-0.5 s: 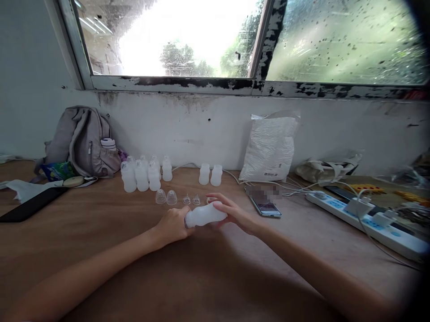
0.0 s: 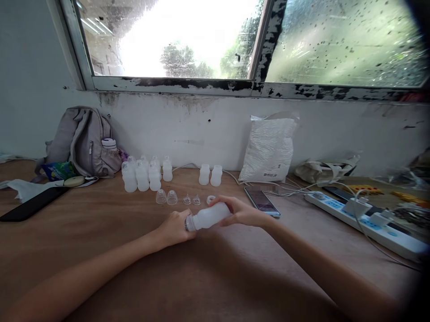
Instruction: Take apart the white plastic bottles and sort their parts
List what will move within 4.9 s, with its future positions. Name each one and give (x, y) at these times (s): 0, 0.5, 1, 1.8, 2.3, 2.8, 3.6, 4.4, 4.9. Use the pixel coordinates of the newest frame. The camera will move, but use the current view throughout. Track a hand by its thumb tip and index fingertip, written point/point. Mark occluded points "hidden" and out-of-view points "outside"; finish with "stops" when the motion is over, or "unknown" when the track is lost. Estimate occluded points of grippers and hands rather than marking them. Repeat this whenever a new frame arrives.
white plastic bottle body: (212, 216) (219, 217) (209, 208) (185, 160) (191, 173) stops
clear domed bottle cap: hidden hidden (185, 214) (176, 219) (202, 215) (201, 218) (196, 229) (196, 223) (191, 216)
white screw ring: (190, 224) (187, 218) (188, 216) (184, 218) (209, 216) (208, 218) (204, 228) (206, 222) (211, 214)
left hand: (196, 231)/(193, 224) (197, 229)/(189, 209) (200, 219)/(195, 198) (191, 157)/(184, 154) (197, 172)/(192, 167) unknown
right hand: (221, 224)/(212, 207) (229, 227)/(220, 211) (206, 218)/(206, 204) (183, 229)/(184, 212) (207, 227)/(210, 212) (206, 229)/(208, 214) (204, 229)/(203, 225) (206, 224)/(205, 220) (214, 212)/(209, 206)

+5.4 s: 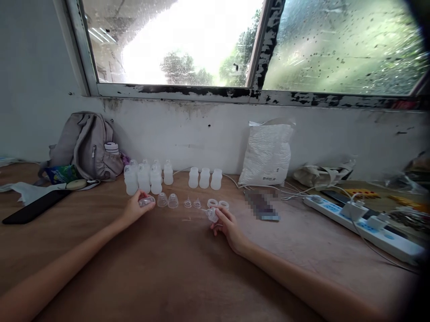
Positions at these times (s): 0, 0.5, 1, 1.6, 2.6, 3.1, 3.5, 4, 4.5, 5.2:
white screw ring: (213, 215) (214, 216) (212, 218) (205, 222) (199, 227) (202, 227) stops
clear silicone nipple: (207, 214) (207, 215) (205, 217) (205, 222) (204, 228) stops
left hand: (156, 203)/(150, 198) (155, 202)/(153, 192) (156, 204)/(152, 188) (209, 232)/(209, 216) (209, 239)/(200, 223) (205, 238)/(203, 220) (206, 239)/(204, 221) (207, 237)/(204, 219) (206, 235)/(203, 220) (207, 239)/(203, 221)
right hand: (216, 210)/(212, 210) (216, 211)/(211, 211) (213, 214)/(211, 212) (211, 220)/(207, 216) (207, 228)/(205, 225) (207, 228)/(207, 228) (207, 228)/(205, 227) (207, 224)/(207, 222) (206, 226)/(206, 223) (205, 226)/(207, 226)

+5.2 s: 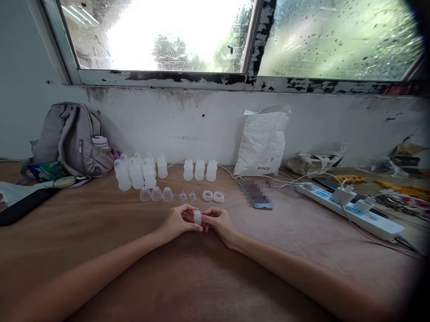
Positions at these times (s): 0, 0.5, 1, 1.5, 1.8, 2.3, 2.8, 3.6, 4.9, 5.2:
white screw ring: (198, 217) (201, 218) (199, 213) (204, 211) (210, 206) (208, 206) stops
clear silicone nipple: (200, 218) (196, 218) (195, 213) (193, 212) (184, 205) (182, 209) (183, 202) (181, 200) (173, 195) (173, 195)
left hand: (202, 230)/(198, 212) (203, 229)/(199, 210) (202, 221)/(200, 206) (197, 216)/(196, 207) (188, 207)/(184, 202) (180, 205)/(185, 201) (183, 202)/(184, 195) (171, 197)/(169, 189) (163, 196)/(163, 186) (163, 196)/(164, 185)
right hand: (199, 217)/(202, 217) (203, 219)/(200, 219) (205, 215)/(205, 211) (202, 220)/(202, 204) (207, 212)/(206, 199) (212, 210)/(207, 205) (212, 210)/(207, 205) (181, 202)/(177, 196) (173, 193)/(171, 191) (172, 194)/(173, 193)

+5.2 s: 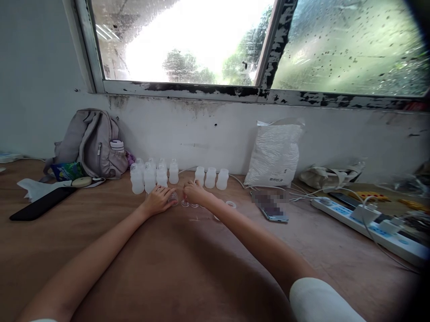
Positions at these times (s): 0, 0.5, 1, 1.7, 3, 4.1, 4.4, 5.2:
white plastic bottle body: (162, 180) (162, 180) (164, 181) (205, 197) (194, 242) (193, 242) (193, 241) (199, 247)
bottle top with clear cap, ring and nipple: (161, 169) (161, 169) (162, 167) (206, 168) (214, 229) (213, 229) (214, 229) (217, 234)
left hand: (176, 201)/(176, 190) (169, 182)/(171, 174) (173, 170)/(171, 164) (210, 176)/(210, 174) (219, 243)/(218, 236) (218, 245)/(217, 238) (218, 244)/(216, 237) (225, 249)/(220, 239)
right hand: (184, 200)/(185, 199) (205, 199)/(204, 194) (217, 197)/(215, 194) (209, 197)/(201, 196) (215, 216)/(221, 227) (216, 217)/(225, 228) (217, 216)/(224, 228) (220, 219)/(228, 231)

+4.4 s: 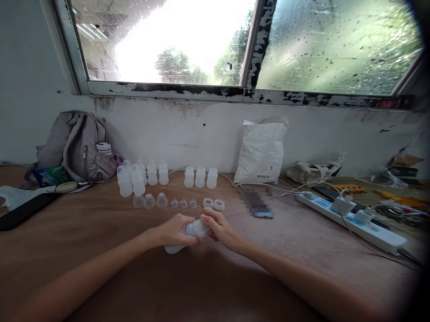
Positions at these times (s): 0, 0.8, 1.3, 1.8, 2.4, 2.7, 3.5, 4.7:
white plastic bottle body: (178, 241) (183, 247) (181, 251) (183, 250) (186, 240) (183, 252) (182, 256) (176, 238)
bottle top with clear cap, ring and nipple: (200, 228) (203, 233) (204, 237) (203, 230) (199, 228) (203, 232) (205, 237) (202, 216)
left hand: (203, 242)/(202, 236) (208, 247)/(205, 238) (209, 254)/(205, 247) (209, 244)/(204, 242) (202, 241)/(197, 228) (209, 246)/(205, 241) (211, 253)/(206, 249) (198, 239)/(203, 230)
right hand: (201, 215)/(208, 226) (204, 218)/(211, 229) (207, 223)/(213, 235) (201, 213)/(208, 226) (199, 213)/(208, 223) (204, 216)/(214, 227) (205, 220)/(213, 233) (207, 226)/(198, 209)

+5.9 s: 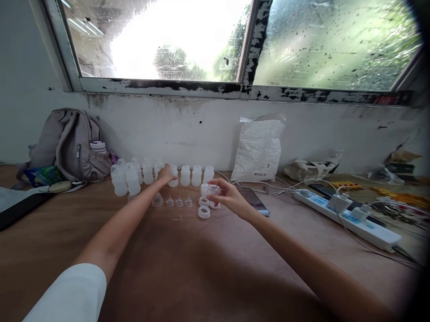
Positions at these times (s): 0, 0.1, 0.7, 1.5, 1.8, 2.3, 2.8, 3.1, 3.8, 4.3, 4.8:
bottle top with clear cap, ring and nipple: (210, 191) (210, 192) (208, 195) (189, 225) (188, 225) (188, 222) (191, 219) (191, 219) (185, 218) (185, 227) (185, 225)
right hand: (209, 197)/(209, 185) (208, 198)/(208, 185) (207, 201)/(207, 188) (188, 229)/(186, 219) (188, 228)/(184, 220) (188, 230)/(186, 214) (197, 207)/(194, 223) (199, 209)/(195, 223) (189, 212)/(189, 219) (188, 210)/(185, 226) (191, 214)/(190, 226)

